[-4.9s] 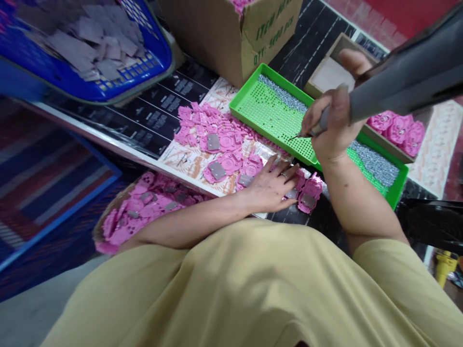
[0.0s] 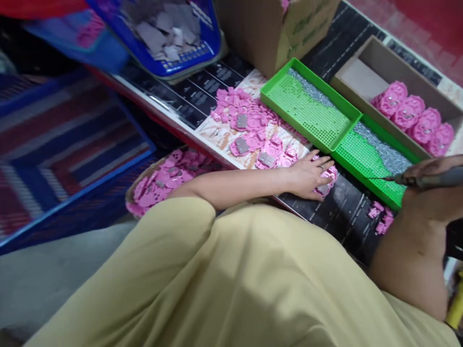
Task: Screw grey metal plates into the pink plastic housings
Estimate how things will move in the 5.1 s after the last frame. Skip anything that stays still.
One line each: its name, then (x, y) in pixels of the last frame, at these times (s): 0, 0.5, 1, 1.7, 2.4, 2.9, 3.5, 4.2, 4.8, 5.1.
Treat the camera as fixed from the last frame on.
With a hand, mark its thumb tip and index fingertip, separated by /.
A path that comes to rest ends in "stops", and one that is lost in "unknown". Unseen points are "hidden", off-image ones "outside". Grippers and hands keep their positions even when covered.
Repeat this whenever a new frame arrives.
grey electric screwdriver: (434, 178) (434, 204) (435, 237) hidden hidden hidden hidden hidden hidden hidden
batch of pink housings with grey plates: (271, 154) (271, 154) (271, 154) (280, 165) (285, 158) (281, 165) (211, 165) (189, 189) hidden hidden
left hand: (321, 199)/(330, 180) (245, 130)/(251, 120) (240, 124)/(243, 122) (251, 157)/(250, 129) (273, 161)/(279, 135) (277, 171)/(283, 147) (220, 178)/(203, 149) (184, 185)/(175, 172) (179, 189)/(180, 181) (184, 191)/(184, 183)

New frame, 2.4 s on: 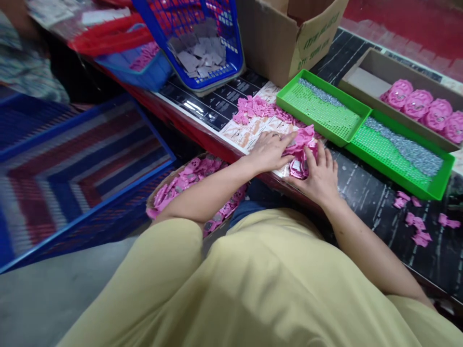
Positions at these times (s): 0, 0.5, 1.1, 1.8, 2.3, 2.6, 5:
batch of pink housings with grey plates: (301, 151) (298, 155) (234, 158) (207, 193) hidden hidden hidden
stack of pink plastic housings: (398, 94) (398, 94) (398, 94) (398, 94) (398, 94) (398, 94) (340, 159)
left hand: (289, 156)/(293, 131) (296, 160)/(299, 139) (243, 169)/(228, 143) (202, 189)/(194, 178) (198, 191)/(199, 186) (202, 194)/(201, 188) (262, 170)/(264, 176)
right hand: (284, 175)/(302, 147) (291, 182)/(307, 147) (239, 184)/(234, 150) (219, 202)/(220, 196) (231, 185)/(222, 173) (399, 50)/(404, 46) (317, 152)/(315, 144)

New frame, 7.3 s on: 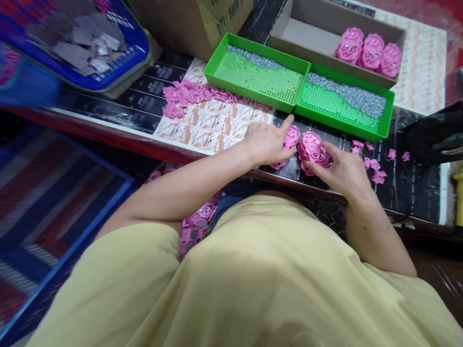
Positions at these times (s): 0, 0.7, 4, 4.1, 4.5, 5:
stack of pink plastic housings: (313, 152) (351, 155) hidden hidden hidden hidden
pink plastic housing: (279, 157) (249, 122) (232, 138) stops
pink plastic housing: (291, 139) (255, 142) stops
few grey metal plates: hidden hidden hidden outside (208, 75) (249, 174)
left hand: (293, 151)/(290, 115) (259, 134)/(242, 106) outside outside (217, 74)/(209, 74) (255, 159)/(262, 164)
right hand: (309, 161)/(320, 143) (339, 161)/(354, 151) unknown

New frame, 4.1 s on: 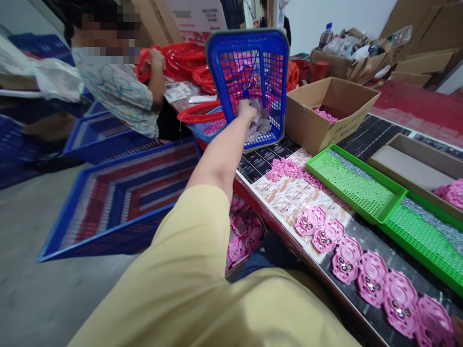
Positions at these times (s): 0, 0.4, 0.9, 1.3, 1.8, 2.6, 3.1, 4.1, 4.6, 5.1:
few grey metal plates: (255, 106) (318, 173) (327, 279) (286, 234) (292, 238) (307, 251) (331, 264) (365, 266) (355, 266) (348, 262)
left hand: (259, 108)/(259, 107) (327, 176)/(319, 173) (350, 280)/(340, 272) (287, 235)/(291, 220) (303, 238)/(300, 238) (312, 253)/(319, 231) (336, 267)/(346, 242) unknown

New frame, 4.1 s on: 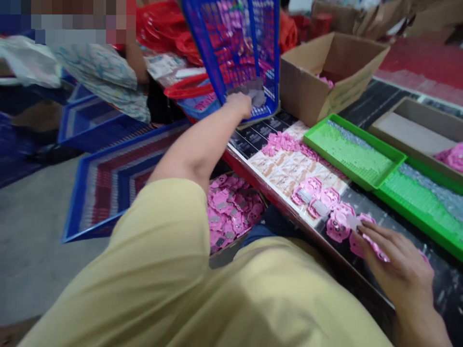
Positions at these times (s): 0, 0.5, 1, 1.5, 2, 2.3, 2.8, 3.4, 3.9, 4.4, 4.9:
few grey metal plates: (353, 223) (345, 225) (338, 222) stops
bunch of grey metal plates: hidden hidden hidden (360, 203) (384, 228) (376, 231) (355, 214) (368, 230) (353, 225) (367, 263) (337, 260)
right hand: (355, 233)/(356, 226) (349, 235)/(349, 230) (350, 231)/(350, 225) (377, 222)/(382, 209) (412, 258)/(408, 257) (388, 258)/(388, 246) (369, 247)/(368, 241) (426, 252)/(419, 246) (426, 307)/(420, 303) (344, 298)/(342, 292) (422, 325)/(416, 304)

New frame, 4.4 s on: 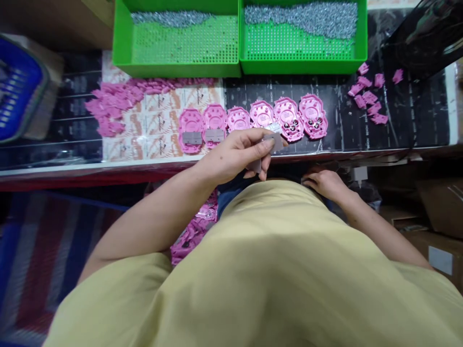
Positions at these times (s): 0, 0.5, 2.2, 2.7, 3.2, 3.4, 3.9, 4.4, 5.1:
pink plastic housing: (313, 116) (313, 116) (313, 116) (313, 116) (313, 116) (313, 116) (322, 100) (318, 101) (321, 98)
bunch of grey metal plates: (265, 149) (240, 172) (109, 108) hidden hidden hidden hidden hidden hidden
left hand: (288, 139)/(280, 151) (254, 157)/(269, 154) (119, 120)/(130, 101) unknown
right hand: (304, 181)/(302, 178) (330, 154)/(319, 143) (325, 124)/(319, 123) unknown

